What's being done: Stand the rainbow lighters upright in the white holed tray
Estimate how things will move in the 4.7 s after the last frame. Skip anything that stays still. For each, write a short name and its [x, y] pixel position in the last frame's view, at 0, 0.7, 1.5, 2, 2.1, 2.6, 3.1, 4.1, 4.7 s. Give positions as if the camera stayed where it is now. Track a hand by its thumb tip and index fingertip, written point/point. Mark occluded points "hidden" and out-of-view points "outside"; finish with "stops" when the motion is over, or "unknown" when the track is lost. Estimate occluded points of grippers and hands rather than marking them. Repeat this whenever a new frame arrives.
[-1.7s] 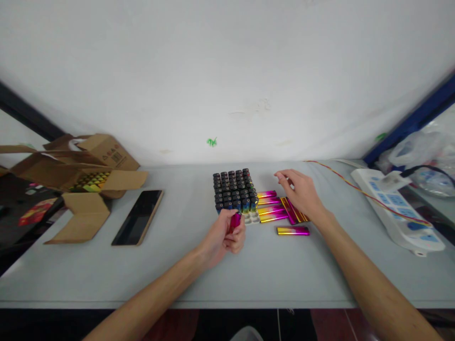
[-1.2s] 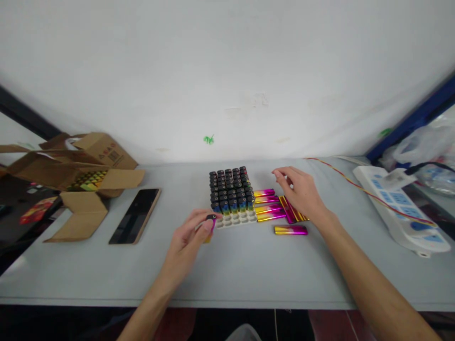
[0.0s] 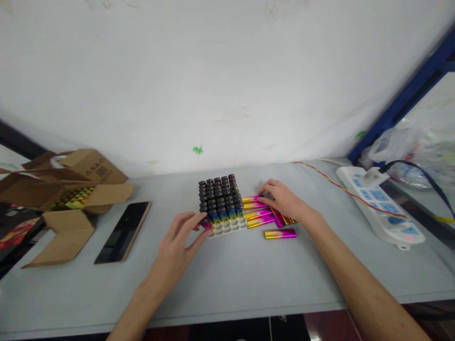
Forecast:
pink and gold lighter: [252, 200] [248, 223] [233, 230] [226, 232] [210, 236] [210, 224] [212, 224] stops
pink and gold lighter: [255, 206] [255, 206] [255, 206] [255, 206] [255, 206] [255, 206] [255, 206] [245, 221] [229, 227]
left hand: [205, 229]/[207, 216] [240, 203]/[259, 215] [238, 221]/[232, 241] [227, 217]/[232, 236] [212, 223]/[220, 233] [212, 228]/[216, 219] [216, 225]/[220, 220] [245, 202]/[257, 227] [235, 214]/[230, 238]
right hand: [259, 199]/[258, 199] [250, 209]/[251, 204] [254, 186]/[249, 192] [256, 185]/[253, 193] [257, 184]/[254, 192] [255, 188]/[255, 196] [260, 193]/[258, 194] [249, 213]/[248, 205] [256, 185]/[251, 192]

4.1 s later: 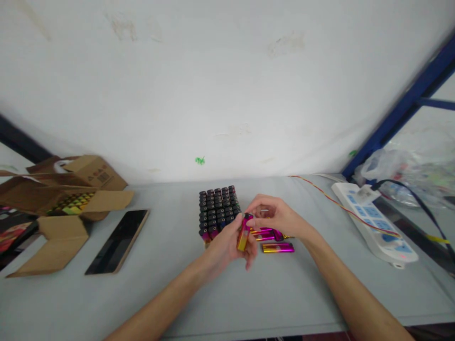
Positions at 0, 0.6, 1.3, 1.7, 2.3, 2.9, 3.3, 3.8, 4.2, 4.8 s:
pink and gold lighter: [245, 233] [229, 239] [209, 235] [217, 232] [222, 231] stops
pink and gold lighter: [257, 228] [257, 228] [257, 228] [257, 228] [257, 228] [257, 230] [256, 221] [244, 242] [240, 245] [227, 242]
left hand: [245, 214]/[256, 239] [234, 225]/[229, 250] [215, 241]/[220, 235] [228, 231]/[229, 228] [230, 232]/[230, 228] [225, 232]/[232, 222] [234, 247]/[242, 242] [243, 224]/[252, 251] [242, 228]/[248, 245] [231, 231]/[227, 254]
right hand: [249, 225]/[248, 217] [256, 198]/[251, 204] [256, 201]/[250, 197] [259, 200]/[255, 196] [262, 204]/[260, 201] [263, 234]/[262, 229] [260, 222]/[258, 218] [246, 242]/[239, 229] [254, 206]/[250, 206] [252, 206]/[249, 208]

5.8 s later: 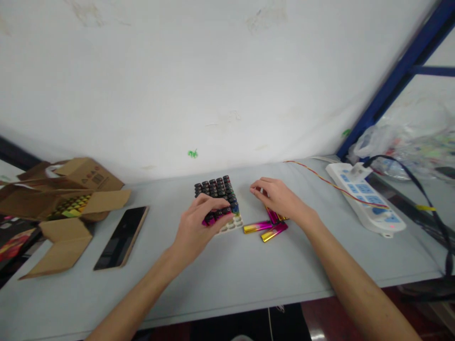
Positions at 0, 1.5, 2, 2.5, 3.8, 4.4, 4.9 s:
pink and gold lighter: [272, 215] [269, 210] [248, 197] [216, 208] [220, 222] [234, 211] [234, 212]
left hand: [231, 214]/[230, 208] [240, 239]/[247, 241] [247, 230]/[239, 211] [215, 196]/[224, 201] [225, 205]/[232, 216] [241, 213]/[241, 207] [241, 214]/[240, 210]
right hand: [252, 191]/[250, 194] [262, 208]/[262, 203] [254, 187]/[255, 189] [235, 208]/[240, 207] [252, 187]/[249, 188] [259, 183]/[256, 185] [264, 180]/[261, 182]

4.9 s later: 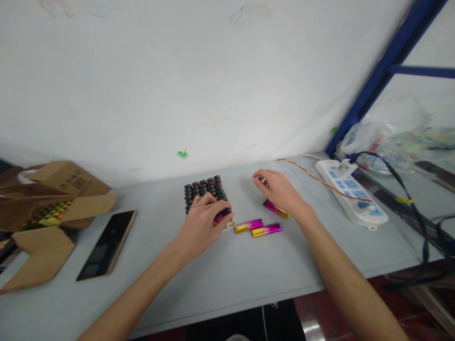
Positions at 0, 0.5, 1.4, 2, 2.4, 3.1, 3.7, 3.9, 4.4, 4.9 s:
pink and gold lighter: [275, 209] [276, 211] [222, 231] [197, 238] [197, 237] [189, 236] stops
pink and gold lighter: [248, 225] [248, 225] [248, 225] [248, 225] [248, 225] [248, 225] [248, 225] [248, 226] [236, 217] [227, 208]
left hand: [232, 214]/[231, 211] [230, 216]/[238, 202] [220, 208]/[234, 230] [203, 222]/[199, 250] [200, 222]/[202, 250] [191, 239]/[196, 231] [188, 241]/[196, 235] [191, 243]/[199, 232] [197, 239]/[192, 233] [198, 239]/[195, 242]
right hand: [255, 179]/[252, 181] [270, 207]/[274, 200] [228, 224]/[235, 218] [231, 204]/[233, 205] [234, 201]/[234, 202] [239, 196]/[239, 200] [255, 211]/[255, 208] [255, 224]/[252, 219] [243, 216]/[244, 214] [229, 202]/[230, 201]

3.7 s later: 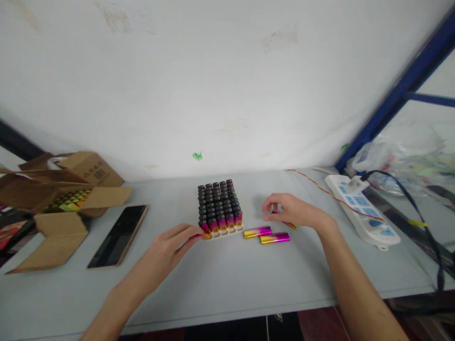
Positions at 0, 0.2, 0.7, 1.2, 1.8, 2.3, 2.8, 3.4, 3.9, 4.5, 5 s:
pink and gold lighter: [257, 232] [257, 232] [249, 221] [243, 211] [248, 210] [249, 209] [245, 220] [240, 226] [235, 228] [201, 240] [210, 233]
left hand: [200, 240]/[207, 235] [202, 242]/[209, 232] [209, 239]/[203, 233] [209, 239]/[205, 242] [211, 238]/[203, 237] [210, 237]/[203, 238] [212, 244]/[213, 242] [241, 211]/[241, 236] [239, 213]/[241, 236] [207, 243]/[209, 237] [214, 233]/[218, 230]
right hand: [265, 218]/[265, 215] [264, 231]/[261, 226] [255, 220]/[256, 219] [243, 206]/[243, 205] [247, 204]/[247, 203] [249, 203]/[248, 201] [245, 215]/[246, 212] [270, 182]/[267, 184] [259, 192]/[257, 195] [260, 193]/[254, 193] [271, 188]/[267, 191]

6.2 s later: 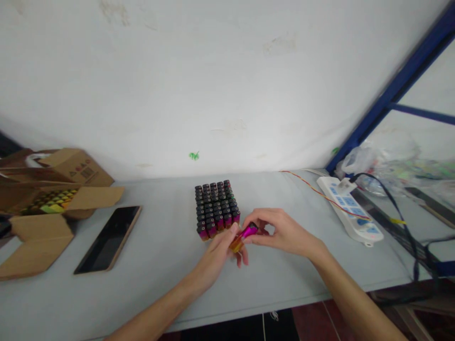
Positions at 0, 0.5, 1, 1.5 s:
pink and gold lighter: [243, 238] [241, 235] [236, 237] [235, 234]
left hand: [238, 223]/[251, 245] [247, 226]/[249, 233] [238, 227]/[236, 247] [237, 225]/[236, 243]
right hand: [245, 242]/[243, 230] [267, 181]/[264, 186] [258, 195]/[258, 201] [261, 193]/[261, 201]

